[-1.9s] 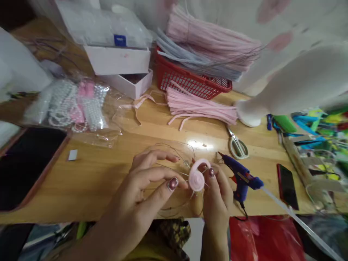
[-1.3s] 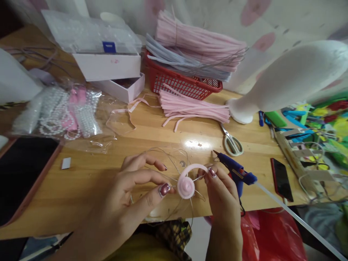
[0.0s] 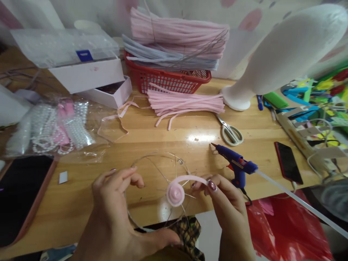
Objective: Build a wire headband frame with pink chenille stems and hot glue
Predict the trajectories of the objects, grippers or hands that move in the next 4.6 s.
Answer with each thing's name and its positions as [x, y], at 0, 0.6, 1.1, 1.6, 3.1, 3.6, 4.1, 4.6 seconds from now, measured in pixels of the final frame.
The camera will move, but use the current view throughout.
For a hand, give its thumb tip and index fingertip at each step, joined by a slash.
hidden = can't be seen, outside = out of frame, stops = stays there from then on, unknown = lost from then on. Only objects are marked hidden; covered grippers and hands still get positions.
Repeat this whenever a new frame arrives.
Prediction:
wire frame with pink chenille coil: [164, 192] [174, 188] [176, 189] [180, 196] [181, 198] [180, 200] [182, 198] [183, 198]
left hand: [169, 230]/[141, 174] [173, 228]/[168, 159] [175, 226]/[196, 171] [164, 244]/[191, 168] [165, 225]/[189, 171] [161, 218]/[186, 171] [166, 212]/[186, 165] [169, 211]/[187, 165]
right hand: [211, 184]/[205, 196] [208, 162]/[203, 169] [209, 163]/[210, 170] [201, 157]/[199, 158] [197, 202]/[191, 170] [187, 174]/[187, 170] [193, 169]/[188, 164] [199, 164]/[185, 161]

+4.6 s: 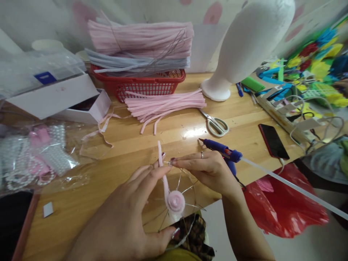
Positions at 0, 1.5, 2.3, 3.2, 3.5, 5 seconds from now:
wire frame with pink chenille coil: [172, 203] [164, 197] [159, 195] [158, 198] [152, 193] [148, 195]
left hand: [163, 219]/[171, 168] [160, 222]/[160, 162] [163, 217]/[154, 157] [167, 231]/[148, 164] [165, 217]/[147, 170] [108, 235]/[118, 230]
right hand: [185, 164]/[170, 165] [167, 147]/[156, 145] [168, 149]/[144, 143] [162, 153]/[160, 155] [162, 150]/[161, 154] [161, 154]/[165, 150]

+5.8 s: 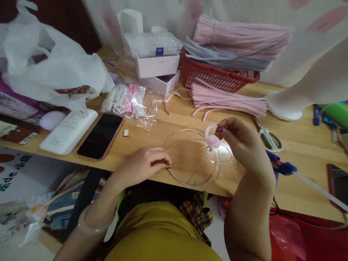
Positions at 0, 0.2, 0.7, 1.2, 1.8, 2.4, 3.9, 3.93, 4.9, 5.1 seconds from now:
wire frame with pink chenille coil: [197, 152] [197, 153] [198, 153] [198, 153] [197, 154] [198, 153] [198, 154] [198, 154] [195, 156] [202, 158]
left hand: [166, 163]/[169, 167] [166, 163]/[169, 167] [169, 164]/[171, 168] [168, 162]/[170, 167] [167, 162]/[169, 168] [167, 161]/[169, 167] [169, 162]/[170, 168] [169, 163]/[170, 168] [191, 160]/[186, 124] [209, 168]/[209, 124]
right hand: [218, 130]/[219, 129] [217, 129]/[219, 129] [218, 130]/[220, 128] [218, 129]/[220, 129] [217, 130]/[219, 130] [218, 130]/[220, 130] [218, 131]/[220, 130] [218, 131]/[220, 130] [227, 131]/[225, 133] [231, 132]/[228, 132]

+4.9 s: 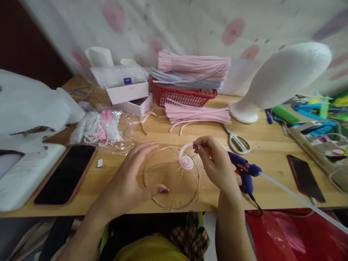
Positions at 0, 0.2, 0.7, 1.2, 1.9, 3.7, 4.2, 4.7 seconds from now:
wire frame with pink chenille coil: [175, 174] [180, 175] [183, 173] [183, 171] [182, 172] [183, 171] [179, 176] [197, 170]
left hand: [166, 183]/[157, 146] [184, 187]/[178, 143] [180, 185]/[191, 145] [180, 185]/[188, 146] [180, 186]/[189, 148] [190, 188]/[183, 144] [162, 182]/[153, 149] [165, 169]/[164, 165]
right hand: [197, 146]/[195, 148] [200, 146]/[198, 146] [204, 147]/[201, 145] [204, 146]/[199, 145] [204, 148]/[201, 148] [205, 153]/[205, 142] unknown

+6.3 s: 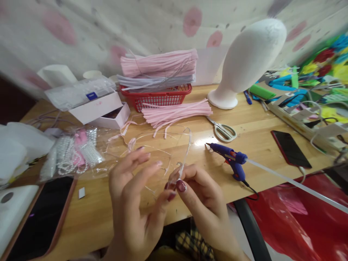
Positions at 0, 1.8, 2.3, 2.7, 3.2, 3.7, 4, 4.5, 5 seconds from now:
wire frame with pink chenille coil: [158, 156] hidden hidden [154, 157] [142, 144] [145, 143] [149, 158] [142, 159] [140, 159]
blue hot glue gun: [229, 156] hidden [238, 190] [227, 163] [221, 148] [222, 151] stops

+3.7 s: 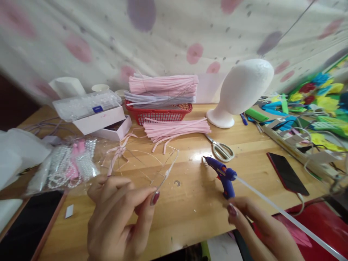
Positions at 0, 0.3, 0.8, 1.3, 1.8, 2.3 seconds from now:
wire frame with pink chenille coil: [146, 163] [149, 178] [140, 180] [138, 180] [141, 180] [143, 179]
left hand: [149, 193]/[155, 198] [147, 218]/[156, 219] [143, 199]/[149, 208] [141, 200]/[143, 217] [143, 198]/[141, 222] [144, 195]/[138, 222]

